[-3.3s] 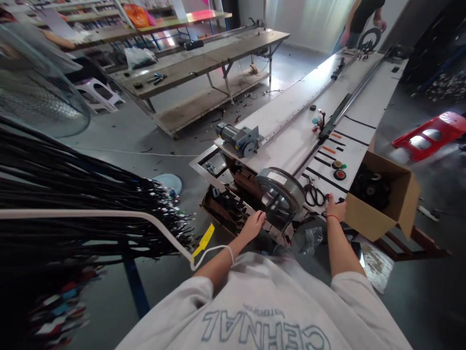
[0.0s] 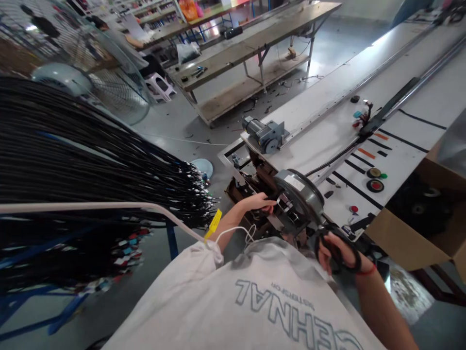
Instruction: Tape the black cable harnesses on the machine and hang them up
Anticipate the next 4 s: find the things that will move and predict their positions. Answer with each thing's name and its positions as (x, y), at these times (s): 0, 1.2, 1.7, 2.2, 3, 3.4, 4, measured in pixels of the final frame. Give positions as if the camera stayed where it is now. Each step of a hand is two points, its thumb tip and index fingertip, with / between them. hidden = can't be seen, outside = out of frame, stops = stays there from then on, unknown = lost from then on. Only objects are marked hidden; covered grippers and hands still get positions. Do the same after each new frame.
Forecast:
black-handled scissors: (333, 247) (334, 211) stops
black cable harness: (280, 201) (289, 207) (278, 215) (277, 204) (276, 204) (275, 211) (271, 221)
left hand: (276, 200)/(273, 209) (288, 204)/(286, 212) (275, 221)/(267, 233) (274, 208)/(275, 212) (270, 204)/(273, 209) (276, 214)/(277, 218) (271, 229)/(268, 235)
right hand: (324, 229)/(325, 252) (374, 185)/(380, 180) (374, 185)/(380, 180) (314, 211)/(308, 203) (286, 208)/(283, 208) (279, 209)/(274, 207) (336, 201)/(345, 198)

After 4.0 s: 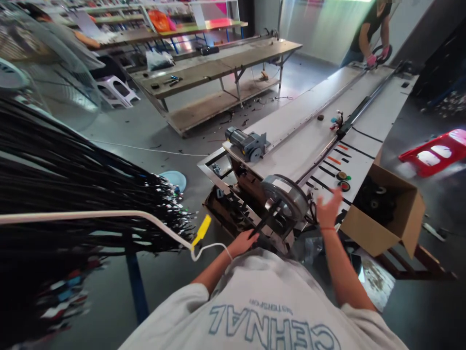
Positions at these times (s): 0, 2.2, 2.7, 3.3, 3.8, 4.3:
black cable harness: (259, 227) hidden (266, 216) (258, 225) (253, 229) (264, 218)

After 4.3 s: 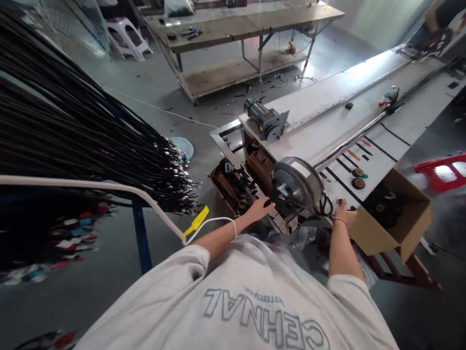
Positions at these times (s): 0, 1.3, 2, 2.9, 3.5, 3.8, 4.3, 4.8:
black cable harness: (272, 199) (270, 202) (271, 202) (265, 205) (275, 197) (272, 202) (264, 211) (267, 211)
left hand: (274, 204)/(271, 209) (270, 206)/(265, 213) (270, 209)/(266, 214) (259, 208)/(257, 218) (276, 201)/(272, 207) (273, 205)/(269, 210) (265, 209)/(267, 216) (266, 226)/(263, 225)
right hand: (342, 200)/(350, 211) (342, 200)/(350, 210) (343, 200)/(350, 210) (342, 200)/(350, 210) (342, 200)/(350, 210) (343, 200)/(350, 210) (346, 200)/(349, 210) (288, 218)/(291, 217)

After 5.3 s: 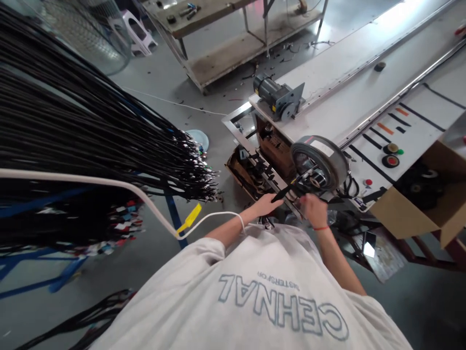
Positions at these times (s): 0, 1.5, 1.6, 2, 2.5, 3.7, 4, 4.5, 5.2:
black-handled scissors: (350, 185) hidden (311, 230) (357, 208) (347, 180) (352, 183) stops
black cable harness: (282, 193) (284, 196) (284, 196) (292, 186) (294, 183) (293, 184) (285, 187) stops
left hand: (283, 202)/(277, 208) (269, 169)/(267, 163) (260, 171)/(259, 165) (300, 186)/(298, 190) (294, 187)/(294, 189) (298, 188)/(294, 192) (290, 179)/(292, 187) (289, 186)/(290, 189) (282, 189)/(280, 201)

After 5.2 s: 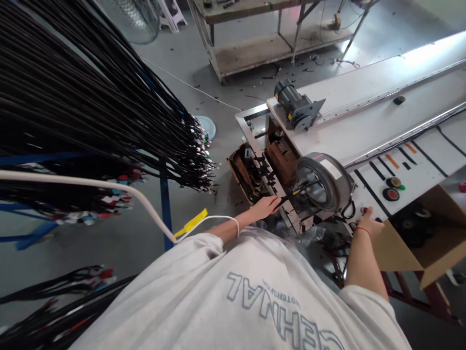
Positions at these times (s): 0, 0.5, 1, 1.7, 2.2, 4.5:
black-handled scissors: (349, 207) (349, 207) (349, 207) (347, 223) (316, 233) (353, 214)
black cable harness: (284, 199) (295, 192) (295, 188) (298, 171) (298, 172) (268, 208)
left hand: (282, 199)/(276, 211) (297, 191)/(294, 200) (299, 188)/(299, 189) (300, 174)/(295, 172) (298, 171)/(290, 177) (266, 217)/(259, 222)

